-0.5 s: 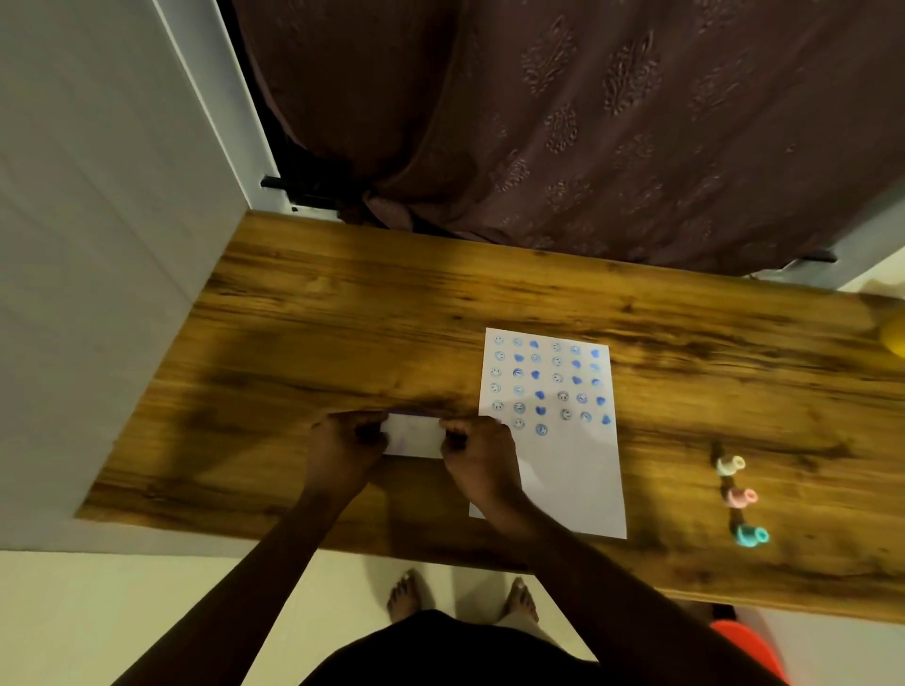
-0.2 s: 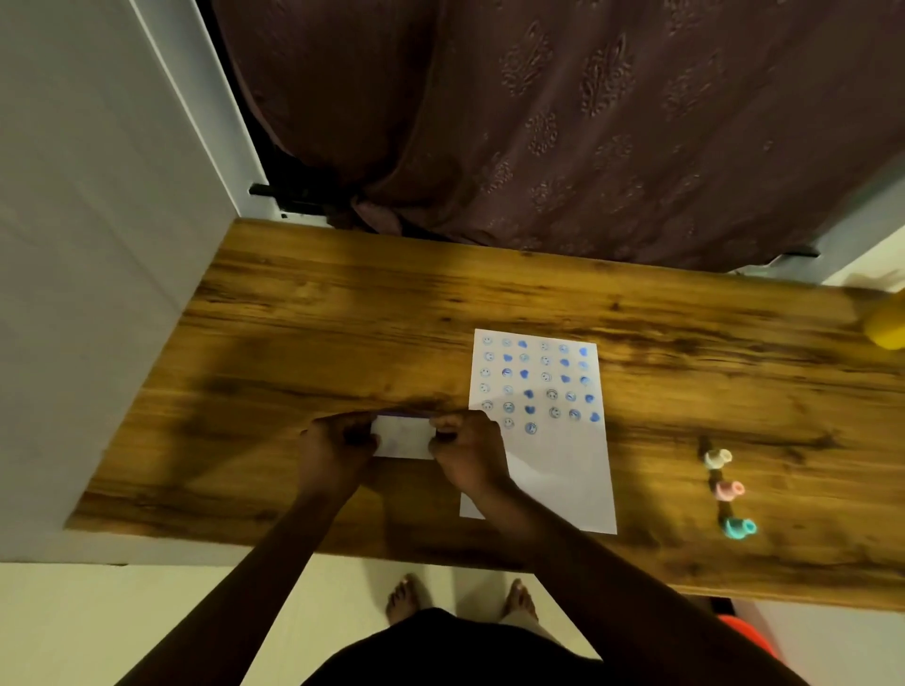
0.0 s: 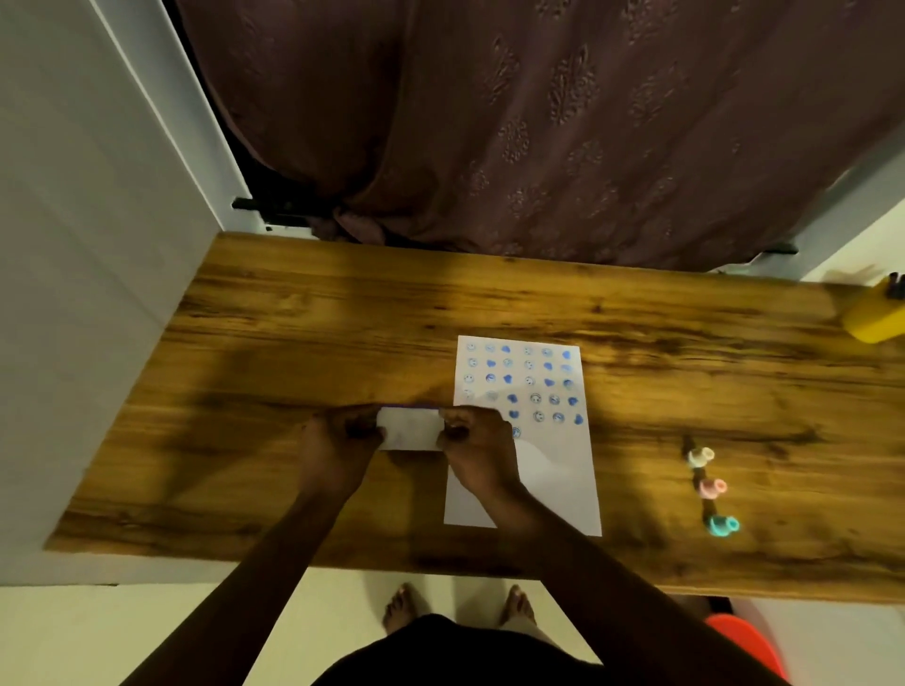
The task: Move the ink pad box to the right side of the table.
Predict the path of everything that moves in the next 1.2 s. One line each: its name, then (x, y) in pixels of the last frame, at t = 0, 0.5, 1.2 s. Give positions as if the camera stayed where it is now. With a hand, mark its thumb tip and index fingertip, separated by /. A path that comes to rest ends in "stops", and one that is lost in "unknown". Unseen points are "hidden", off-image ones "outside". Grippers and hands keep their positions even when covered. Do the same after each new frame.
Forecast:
white rectangular ink pad box: (410, 429) (581, 405) (652, 407)
left hand: (382, 433)/(379, 412) (556, 407)/(546, 371) (629, 404)/(617, 390)
right hand: (441, 435)/(442, 407) (613, 410)/(612, 390) (689, 412)/(680, 399)

